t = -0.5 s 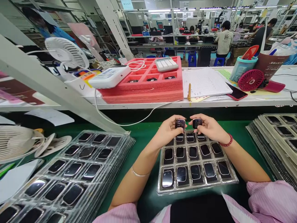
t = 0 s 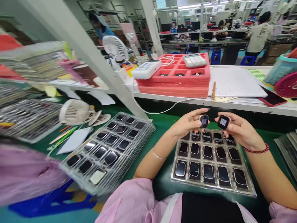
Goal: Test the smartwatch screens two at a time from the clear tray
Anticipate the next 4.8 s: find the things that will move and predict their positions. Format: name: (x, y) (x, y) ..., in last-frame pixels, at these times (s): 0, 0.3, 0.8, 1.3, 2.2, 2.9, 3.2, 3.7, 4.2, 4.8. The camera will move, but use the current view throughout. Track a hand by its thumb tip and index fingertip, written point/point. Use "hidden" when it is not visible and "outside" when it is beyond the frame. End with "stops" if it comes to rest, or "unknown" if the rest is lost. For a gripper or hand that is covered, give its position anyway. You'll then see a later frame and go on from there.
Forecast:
smartwatch body with black screen: (204, 121) (204, 124) (204, 124) (204, 125) (199, 121) (161, 136) (153, 132) (141, 125) stops
smartwatch body with black screen: (223, 122) (217, 127) (216, 126) (216, 128) (212, 123) (214, 127) (210, 131) (186, 133) hidden hidden
pink smartwatch body with black screen: (196, 135) (196, 135) (196, 135) (196, 135) (196, 135) (196, 135) (196, 135) (196, 134) (196, 133) (207, 128)
pink smartwatch body with black screen: (207, 136) (207, 136) (207, 136) (207, 136) (207, 136) (207, 136) (207, 136) (207, 137) (207, 137) (221, 125)
left hand: (204, 124)/(208, 110) (204, 127)/(209, 113) (204, 127)/(208, 115) (204, 127)/(208, 117) (204, 128)/(204, 118) (162, 135)/(162, 130) (137, 122)/(136, 122) (175, 126)/(178, 125) (197, 135)/(195, 131) (208, 127)/(210, 122)
right hand: (224, 126)/(217, 114) (219, 131)/(213, 119) (218, 132)/(211, 120) (218, 133)/(211, 120) (214, 130)/(208, 118) (214, 131)/(209, 122) (210, 133)/(208, 130) (191, 128)/(189, 131) (208, 139)/(210, 137) (225, 126)/(216, 118)

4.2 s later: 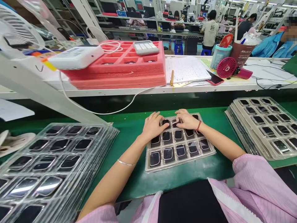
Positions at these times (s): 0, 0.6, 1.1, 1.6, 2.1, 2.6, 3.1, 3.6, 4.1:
pink smartwatch body with black screen: (165, 123) (169, 112) (171, 114) stops
pink smartwatch body with black screen: (176, 123) (181, 108) (182, 112) (183, 113) stops
left hand: (167, 124)/(164, 122) (170, 112)/(173, 108) (171, 114)/(174, 109) (173, 114)/(174, 110) (175, 117)/(174, 113) (174, 116)/(174, 114) (175, 116)/(174, 114) (175, 117)/(175, 112) (173, 119)/(174, 111)
right hand: (177, 125)/(178, 123) (184, 108)/(177, 103) (185, 111)/(178, 109) (181, 116)/(177, 109) (182, 116)/(178, 111) (180, 117)/(178, 113) (181, 117)/(178, 113) (181, 117)/(178, 111) (182, 119)/(178, 113)

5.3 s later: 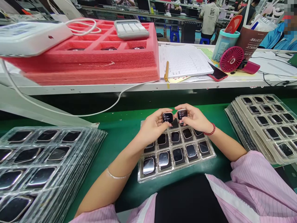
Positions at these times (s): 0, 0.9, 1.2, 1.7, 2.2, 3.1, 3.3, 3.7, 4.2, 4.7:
left hand: (173, 123)/(172, 112) (172, 120)/(174, 117) (173, 120)/(174, 118) (173, 122)/(172, 113) (173, 123)/(169, 107) (172, 122)/(171, 110) (168, 125)/(171, 109) (170, 126)/(172, 111) (172, 123)/(171, 111) (173, 123)/(171, 115)

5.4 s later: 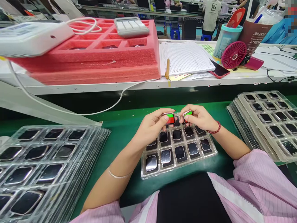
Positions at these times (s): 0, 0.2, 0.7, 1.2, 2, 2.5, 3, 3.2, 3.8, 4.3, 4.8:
pink smartwatch body with black screen: (169, 118) (169, 118) (168, 117) (165, 118) (167, 116) (166, 115) (165, 115) (165, 115) (151, 102) (166, 110) (170, 116)
pink smartwatch body with black screen: (187, 116) (187, 115) (185, 115) (184, 117) (184, 118) (184, 117) (184, 115) (183, 115) (192, 101) (181, 110) (181, 116)
left hand: (172, 115)/(174, 112) (173, 119)/(174, 111) (174, 121)/(173, 112) (173, 120)/(172, 115) (172, 123)/(172, 112) (172, 122)/(171, 110) (171, 122)/(170, 111) (171, 122)/(171, 110) (143, 98)/(163, 101) (167, 111)/(168, 100) (170, 118)/(171, 106)
right hand: (182, 118)/(179, 116) (182, 119)/(179, 114) (182, 122)/(178, 113) (182, 121)/(176, 117) (184, 125)/(176, 116) (184, 122)/(176, 114) (185, 120)/(175, 112) (184, 122)/(175, 110) (195, 95)/(179, 104) (184, 112)/(177, 101) (184, 119)/(176, 109)

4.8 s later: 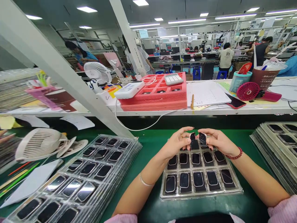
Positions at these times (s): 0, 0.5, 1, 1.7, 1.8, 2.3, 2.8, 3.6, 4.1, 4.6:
pink smartwatch body with black screen: (193, 138) (192, 138) (193, 136) (186, 140) (184, 144) (183, 145) hidden hidden hidden hidden
pink smartwatch body with black screen: (202, 139) (202, 139) (201, 138) (197, 140) (196, 143) stops
smartwatch body with black screen: hidden hidden hidden hidden hidden (205, 144) (192, 131) (192, 132) (192, 136) (192, 138)
smartwatch body with black screen: hidden hidden hidden (216, 139) (216, 139) (215, 143) (209, 133) (205, 133) (208, 135) (206, 136)
left hand: (193, 140)/(194, 129) (194, 140)/(194, 131) (195, 138)/(194, 130) (189, 140)/(189, 139) (187, 142)/(186, 142) (206, 146)/(205, 142) (195, 129)/(195, 126) (194, 137)/(194, 127) (195, 134)/(195, 132) (196, 139)/(195, 135)
right hand: (204, 141)/(198, 132) (203, 142)/(197, 132) (201, 140)/(196, 131) (196, 140)/(194, 139) (194, 142)/(194, 142) (213, 143)/(214, 140) (203, 134)/(201, 130) (204, 137)/(198, 128) (204, 133)/(199, 132) (202, 138)/(198, 134)

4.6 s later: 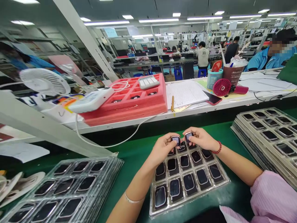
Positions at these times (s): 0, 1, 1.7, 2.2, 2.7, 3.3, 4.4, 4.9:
right hand: (186, 139)/(183, 135) (187, 140)/(182, 137) (189, 138)/(186, 135) (191, 143)/(182, 134) (188, 142)/(183, 133) (189, 141)/(183, 132) stops

